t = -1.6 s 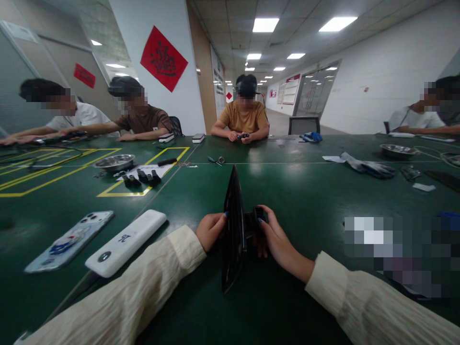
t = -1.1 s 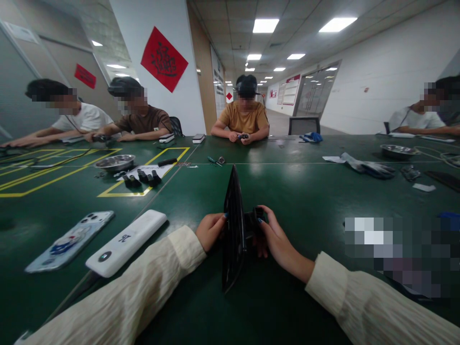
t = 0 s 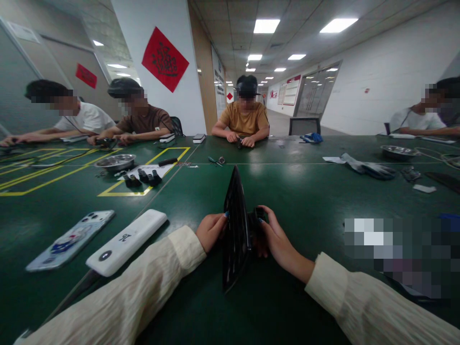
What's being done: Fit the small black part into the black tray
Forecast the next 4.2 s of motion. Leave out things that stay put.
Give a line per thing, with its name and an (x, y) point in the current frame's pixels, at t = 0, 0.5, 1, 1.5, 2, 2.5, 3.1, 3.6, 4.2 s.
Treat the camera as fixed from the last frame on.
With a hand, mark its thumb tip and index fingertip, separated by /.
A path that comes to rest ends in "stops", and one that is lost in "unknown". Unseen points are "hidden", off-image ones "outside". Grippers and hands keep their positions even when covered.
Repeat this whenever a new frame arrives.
left hand: (229, 215)/(223, 231) (229, 215)/(225, 231) (232, 216)/(224, 231) (231, 216)/(225, 230) (230, 216)/(230, 227) stops

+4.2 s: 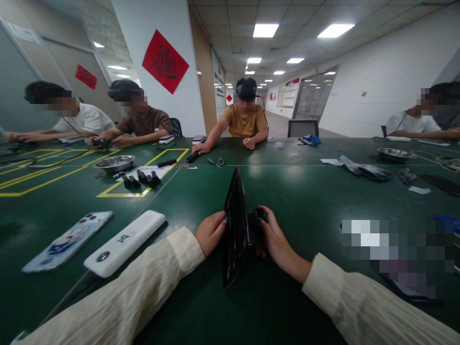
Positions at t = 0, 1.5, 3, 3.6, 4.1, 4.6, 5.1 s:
left hand: (228, 219)/(230, 227) (227, 217)/(229, 227) (229, 217)/(227, 229) (228, 217)/(220, 234) (228, 215)/(220, 232) (228, 215)/(217, 235) (228, 217)/(221, 232)

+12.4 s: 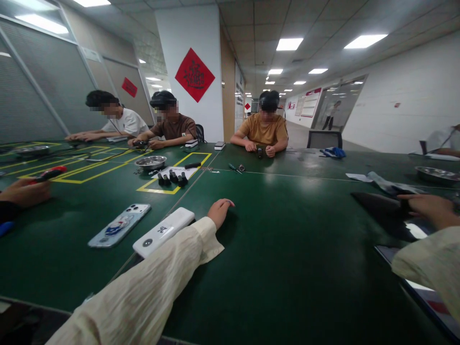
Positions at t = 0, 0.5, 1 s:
black tray: hidden (384, 214) (419, 221)
small black part: hidden (407, 198) (360, 179)
left hand: (227, 202)/(233, 207) (223, 201)/(229, 204) (220, 198)/(224, 203)

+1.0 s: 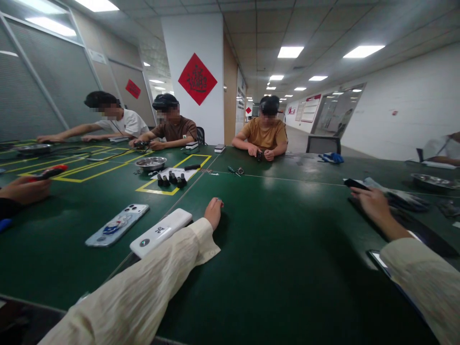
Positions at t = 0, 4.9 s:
black tray: (413, 228) (365, 193)
small black part: (356, 185) (231, 219)
right hand: (362, 193)/(353, 189) (352, 198)/(374, 174)

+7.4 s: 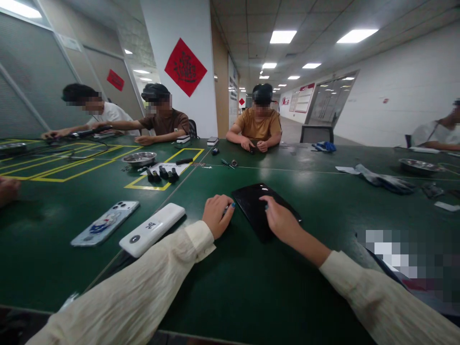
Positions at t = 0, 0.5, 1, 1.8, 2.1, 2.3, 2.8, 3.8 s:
small black part: (221, 211) (221, 211) (221, 211) (221, 211) (221, 211) (221, 211) (220, 208) (266, 184)
left hand: (233, 205)/(233, 209) (240, 213)/(241, 220) (239, 212)/(242, 219) (236, 207)/(235, 218) (210, 193)/(215, 200) (205, 194)/(209, 198) (209, 192)/(212, 200) (213, 193)/(217, 195)
right hand: (269, 209)/(262, 199) (248, 219)/(242, 211) (246, 218)/(241, 207) (262, 207)/(264, 194) (257, 206)/(258, 189) (232, 225)/(228, 204) (231, 211)/(224, 202) (270, 181)/(270, 175)

